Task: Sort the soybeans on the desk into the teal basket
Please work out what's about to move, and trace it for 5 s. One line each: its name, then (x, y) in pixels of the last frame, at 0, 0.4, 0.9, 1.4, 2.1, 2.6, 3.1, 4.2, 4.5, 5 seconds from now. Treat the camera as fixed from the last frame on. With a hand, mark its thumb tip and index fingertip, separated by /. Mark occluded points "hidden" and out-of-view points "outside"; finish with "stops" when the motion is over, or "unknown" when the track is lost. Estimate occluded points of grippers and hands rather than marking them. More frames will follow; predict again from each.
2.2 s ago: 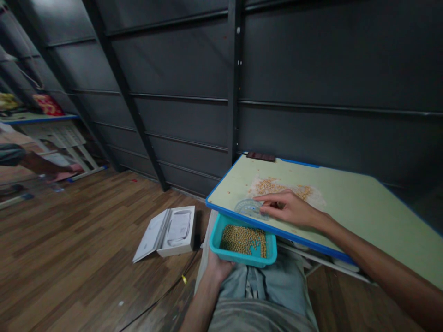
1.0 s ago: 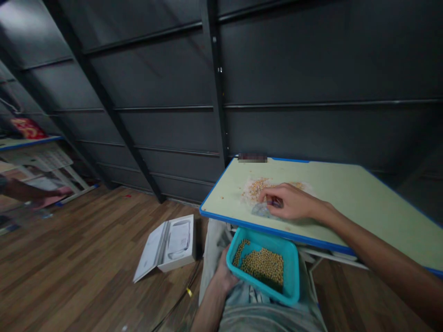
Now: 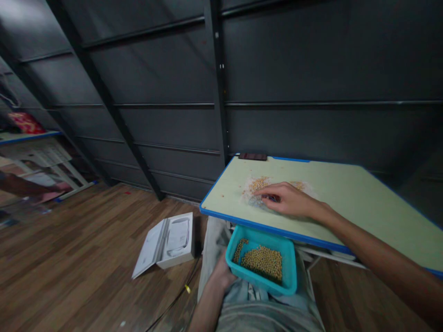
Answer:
clear plastic protractor: (255, 199) (262, 186) (261, 189) (256, 206) (259, 193) (259, 193) (257, 198) (256, 209) stops
loose pile of soybeans: (259, 186) (261, 196) (261, 196) (259, 186) stops
right hand: (265, 201)/(252, 197) (269, 184)/(258, 178) (266, 187)/(256, 184) (260, 202)/(249, 200) (265, 189)/(254, 188) (264, 189)/(254, 188) (261, 193)/(251, 191) (258, 204)/(247, 203) (259, 209)/(248, 208) (261, 210)/(246, 204)

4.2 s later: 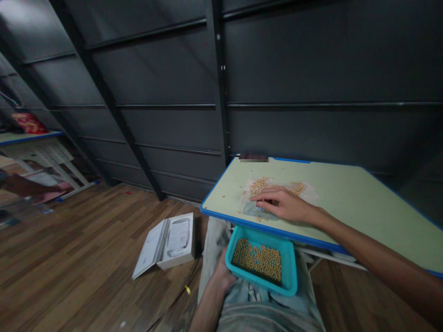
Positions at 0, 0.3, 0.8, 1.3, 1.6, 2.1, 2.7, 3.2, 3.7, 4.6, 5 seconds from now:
teal plastic basket: (262, 259) (262, 259) (262, 259) (254, 255) (254, 254) (259, 258) stops
clear plastic protractor: (257, 209) (258, 215) (256, 212) (251, 208) (249, 208) (252, 204) (259, 187) (267, 179) (277, 175) (291, 170) (292, 174)
loose pile of soybeans: (260, 187) (260, 187) (260, 187) (260, 187) (260, 187) (260, 187) (261, 193) (279, 188) stops
right hand: (259, 204)/(248, 203) (260, 210)/(249, 209) (261, 210)/(246, 205) (259, 207)/(246, 202) (257, 207)/(247, 204) (260, 201)/(249, 198) (268, 186)/(258, 182) (274, 179)/(264, 173) (284, 173)/(276, 167) (297, 169)/(292, 164) (298, 172)/(292, 169)

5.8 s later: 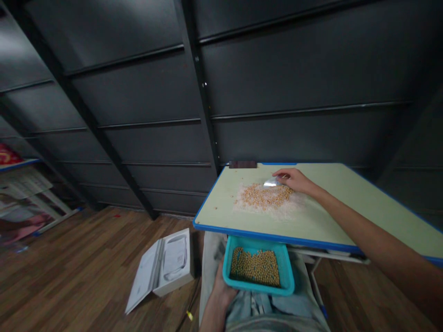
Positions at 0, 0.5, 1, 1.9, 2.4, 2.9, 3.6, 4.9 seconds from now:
clear plastic protractor: (273, 183) (267, 185) (259, 189) (255, 193) (252, 196) (258, 188) (252, 196) (251, 207)
loose pile of soybeans: (264, 196) (262, 197) (260, 198) (260, 199) (257, 202) (255, 200) (254, 203) (251, 207)
right hand: (278, 179)/(271, 178) (272, 180)/(267, 180) (266, 184)/(259, 182) (261, 190)/(253, 188) (260, 192)/(251, 190) (264, 186)/(255, 184) (259, 193)/(248, 191) (255, 203)/(246, 202)

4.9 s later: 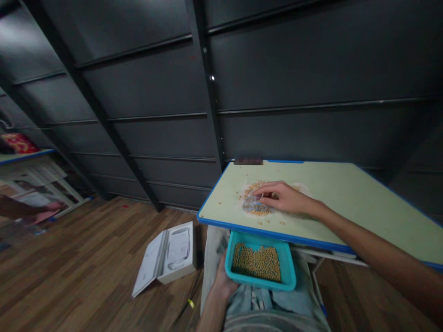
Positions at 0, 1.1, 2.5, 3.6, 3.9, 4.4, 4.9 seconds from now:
clear plastic protractor: (255, 204) (254, 200) (251, 208) (250, 207) (251, 197) (252, 213) (252, 218)
loose pile of soybeans: (258, 203) (258, 201) (256, 200) (255, 196) (255, 195) stops
right hand: (259, 200)/(250, 198) (259, 198)/(251, 195) (257, 206)/(248, 202) (257, 204)/(247, 201) (259, 197)/(250, 194) (257, 209)/(248, 206) (258, 216)/(249, 211)

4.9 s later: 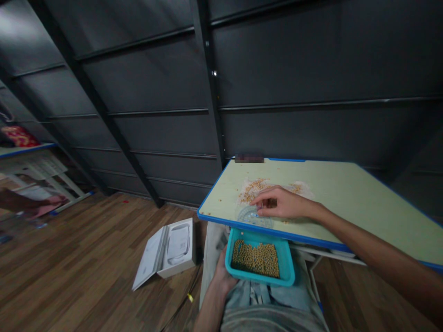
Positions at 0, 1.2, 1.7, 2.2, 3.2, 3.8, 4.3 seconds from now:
clear plastic protractor: (253, 216) (254, 194) (253, 198) (253, 201) (250, 208) (250, 216) (252, 197)
right hand: (258, 214)/(250, 208) (261, 192)/(252, 189) (259, 196)/(250, 193) (258, 198)/(249, 194) (256, 204)/(245, 199) (257, 214)/(246, 207) (260, 197)/(248, 193)

